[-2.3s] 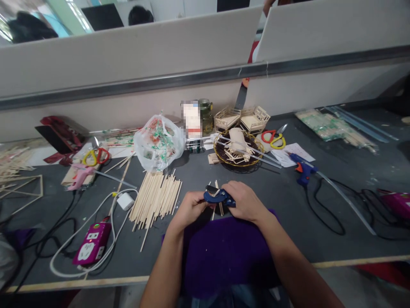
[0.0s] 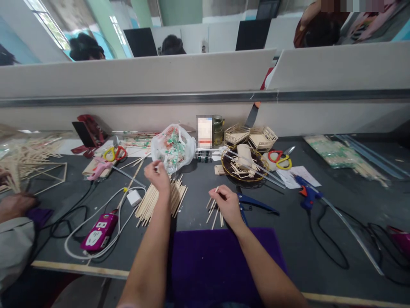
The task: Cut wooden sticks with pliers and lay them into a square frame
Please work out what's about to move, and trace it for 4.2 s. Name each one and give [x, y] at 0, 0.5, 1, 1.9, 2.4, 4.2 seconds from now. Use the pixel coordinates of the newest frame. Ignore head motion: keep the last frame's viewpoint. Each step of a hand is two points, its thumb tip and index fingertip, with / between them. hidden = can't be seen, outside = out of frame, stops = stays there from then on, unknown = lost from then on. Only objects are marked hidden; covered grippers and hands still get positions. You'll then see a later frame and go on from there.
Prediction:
white plastic bag of wrappers: [174, 147] hidden hidden [138, 151] stops
short wooden stick: [217, 190] [214, 191] [209, 195] [205, 199] [205, 201] [208, 202]
right hand: [212, 192]/[211, 197] [209, 194]/[207, 198] [206, 197]/[204, 203] [204, 200]/[202, 206] stops

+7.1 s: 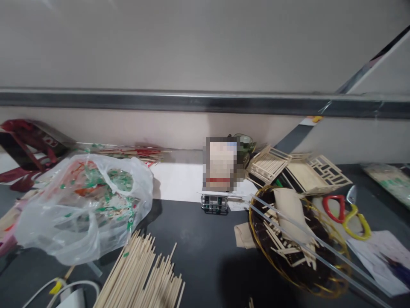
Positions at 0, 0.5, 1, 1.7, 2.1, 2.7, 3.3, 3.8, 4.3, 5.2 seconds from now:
short wooden stick: hidden hidden hidden outside [334, 279] outside outside outside outside hidden
small wooden stick offcut: hidden hidden hidden outside [363, 282] hidden hidden hidden hidden hidden
pair of wooden chopsticks: hidden hidden hidden [226, 307] [212, 278] outside outside outside outside hidden
clear and green chopstick wrapper: hidden hidden hidden [224, 297] [212, 269] [250, 299] outside outside [235, 299] [187, 300]

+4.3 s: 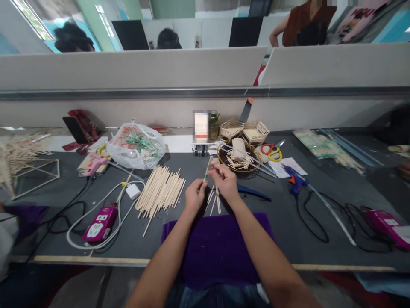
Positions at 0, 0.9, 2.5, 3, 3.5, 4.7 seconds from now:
short wooden stick: [218, 171] [270, 169] [238, 174] [234, 175] [233, 175] hidden
pair of wooden chopsticks: [208, 170] [223, 166] [206, 172] [204, 174] [203, 174] [164, 153]
clear and green chopstick wrapper: [206, 176] [185, 174] [148, 151] [150, 153] [150, 143] hidden
left hand: [206, 183]/[209, 184] [187, 178]/[186, 174] [155, 148]/[152, 144] [158, 147]/[160, 147] [160, 141]/[154, 137] unknown
right hand: [210, 171]/[208, 168] [248, 163]/[249, 167] [225, 168]/[226, 173] [223, 170]/[224, 175] [222, 170]/[222, 175] [174, 148]/[175, 151]

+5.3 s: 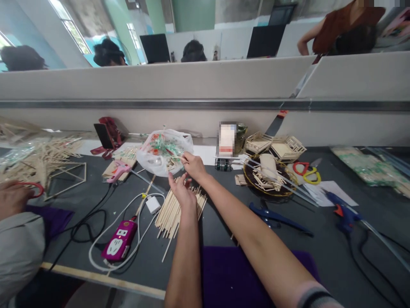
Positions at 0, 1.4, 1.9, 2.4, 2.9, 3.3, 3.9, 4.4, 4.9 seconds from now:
short wooden stick: hidden [259, 194] [301, 216] [277, 207] [252, 198] [248, 203] [243, 200] [253, 217] [248, 224]
pair of wooden chopsticks: [176, 157] [215, 169] [247, 193] [230, 197] [231, 190] [228, 188] [228, 188] [225, 193] [227, 192]
left hand: [186, 175]/[170, 171] [180, 158]/[177, 151] [220, 191]/[219, 188] [235, 197]/[236, 197] [235, 202]/[236, 201] [235, 202]/[235, 200] [236, 203]/[234, 200] [236, 202]/[232, 201] [232, 203]/[229, 208]
right hand: [183, 159]/[182, 161] [241, 179]/[235, 176] [278, 198]/[274, 201] [260, 202]/[259, 206] [248, 202]/[244, 200] [244, 202]/[242, 199] [238, 207]/[234, 208] [247, 217]/[249, 224] [249, 225]/[247, 221]

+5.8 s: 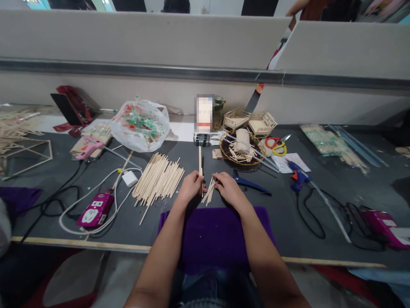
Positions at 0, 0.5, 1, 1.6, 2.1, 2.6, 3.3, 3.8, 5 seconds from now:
pair of wooden chopsticks: [201, 167] [199, 163] [212, 163] [206, 167] [209, 166] [209, 165] [210, 170] [210, 173] [212, 170]
short wooden stick: [206, 196] hidden hidden hidden hidden hidden [211, 185] [211, 186] [217, 176]
left hand: [205, 176]/[202, 179] [204, 173]/[201, 177] [209, 175]/[212, 175] [207, 179]/[210, 178] [208, 180]/[211, 177] [208, 180]/[211, 180] [216, 189]/[214, 186] [215, 189]/[214, 186] [206, 189]/[208, 194]
right hand: [217, 184]/[209, 177] [210, 193]/[206, 194] [211, 171]/[208, 170] [207, 173]/[204, 175] [210, 174]/[207, 175] [209, 173]/[207, 173] [208, 175]/[210, 174] [208, 175]/[211, 175] [225, 175]/[216, 171]

